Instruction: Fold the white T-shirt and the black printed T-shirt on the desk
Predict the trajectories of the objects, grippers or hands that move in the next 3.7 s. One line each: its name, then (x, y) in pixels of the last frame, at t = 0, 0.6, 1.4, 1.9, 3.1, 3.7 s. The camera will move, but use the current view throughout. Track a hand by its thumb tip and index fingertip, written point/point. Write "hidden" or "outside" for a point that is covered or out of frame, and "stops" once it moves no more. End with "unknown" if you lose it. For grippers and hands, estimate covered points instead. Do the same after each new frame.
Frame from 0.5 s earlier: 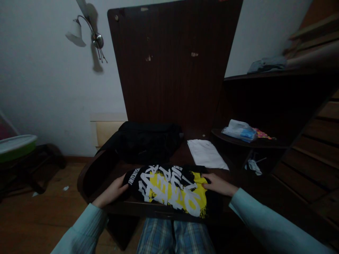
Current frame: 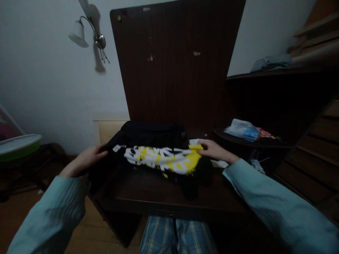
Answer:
black printed T-shirt: (158, 161) (145, 134) stops
white T-shirt: (216, 162) (216, 162) (202, 161) (190, 161) (191, 165) (191, 165)
left hand: (109, 150)/(108, 147) (147, 162)/(147, 152) (173, 162)/(175, 161) (170, 154)/(174, 161) (179, 164)/(176, 164) (178, 159)/(182, 166)
right hand: (195, 151)/(197, 150) (198, 159)/(203, 153) unknown

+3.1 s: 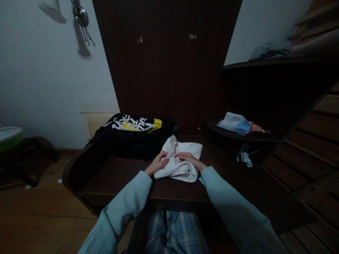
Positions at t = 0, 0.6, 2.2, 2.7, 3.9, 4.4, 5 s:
white T-shirt: (179, 162) (179, 161) (173, 158) (171, 158) (166, 155) (164, 154) (162, 156)
left hand: (170, 159)/(167, 159) (168, 154)/(173, 160) (128, 151)/(125, 147) (152, 154)/(152, 151) (131, 155)/(133, 155) (135, 156)/(133, 147) (140, 159)/(139, 153)
right hand: (177, 157)/(176, 157) (177, 157)/(178, 158) (219, 144)/(215, 147) (190, 150)/(189, 143) (196, 146)/(197, 147) stops

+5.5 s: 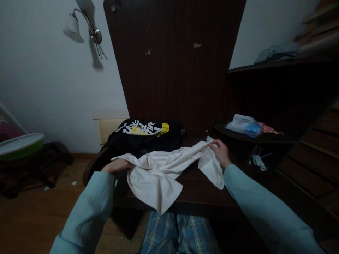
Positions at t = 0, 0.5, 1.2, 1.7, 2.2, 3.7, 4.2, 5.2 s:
white T-shirt: (167, 168) (170, 164) (177, 177) (167, 194) (151, 121) (152, 130) stops
left hand: (131, 161)/(129, 160) (128, 140)/(124, 142) (139, 203)/(141, 179) (106, 194)/(117, 181) (106, 122)/(100, 112) (159, 149)/(157, 145) (172, 166)/(169, 158) unknown
right hand: (208, 143)/(211, 145) (222, 132)/(225, 133) (226, 172)/(222, 164) (228, 171)/(222, 162) (181, 123)/(182, 115) (203, 152)/(201, 151) (178, 169)/(178, 157) (181, 172)/(182, 162)

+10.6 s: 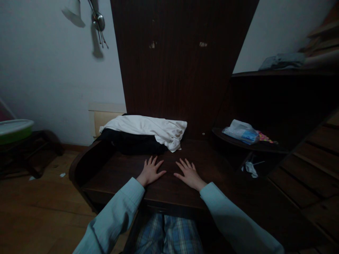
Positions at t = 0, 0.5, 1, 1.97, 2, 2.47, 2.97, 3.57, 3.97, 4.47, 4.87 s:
white T-shirt: (149, 128) (149, 128) (150, 128) (149, 131) (149, 132) (150, 136) (167, 151) (154, 153) (154, 157) (163, 168) (174, 178)
left hand: (166, 172)/(163, 161) (157, 160)/(160, 157) (156, 158)/(160, 156) (154, 157)/(157, 152) (154, 157)/(157, 152) (152, 152)/(154, 149) (152, 149)/(155, 153) (163, 163)/(162, 165) (169, 171)/(165, 177) (165, 181)/(167, 189) (162, 178)/(163, 171)
right hand: (174, 173)/(176, 163) (175, 154)/(174, 149) (172, 149)/(171, 146) (173, 149)/(172, 148) stops

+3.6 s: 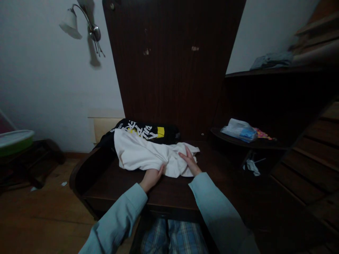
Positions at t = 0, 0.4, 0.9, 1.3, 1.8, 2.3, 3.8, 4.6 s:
white T-shirt: (155, 156) (155, 161) (165, 171) (177, 180) (179, 196) (180, 196) (165, 198) (166, 200)
left hand: (164, 166)/(163, 168) (169, 174)/(166, 180) (165, 184)/(168, 192) (162, 182)/(164, 174) (170, 166)/(169, 160) (165, 163)/(165, 157) (137, 157)/(136, 156) (148, 164)/(146, 164)

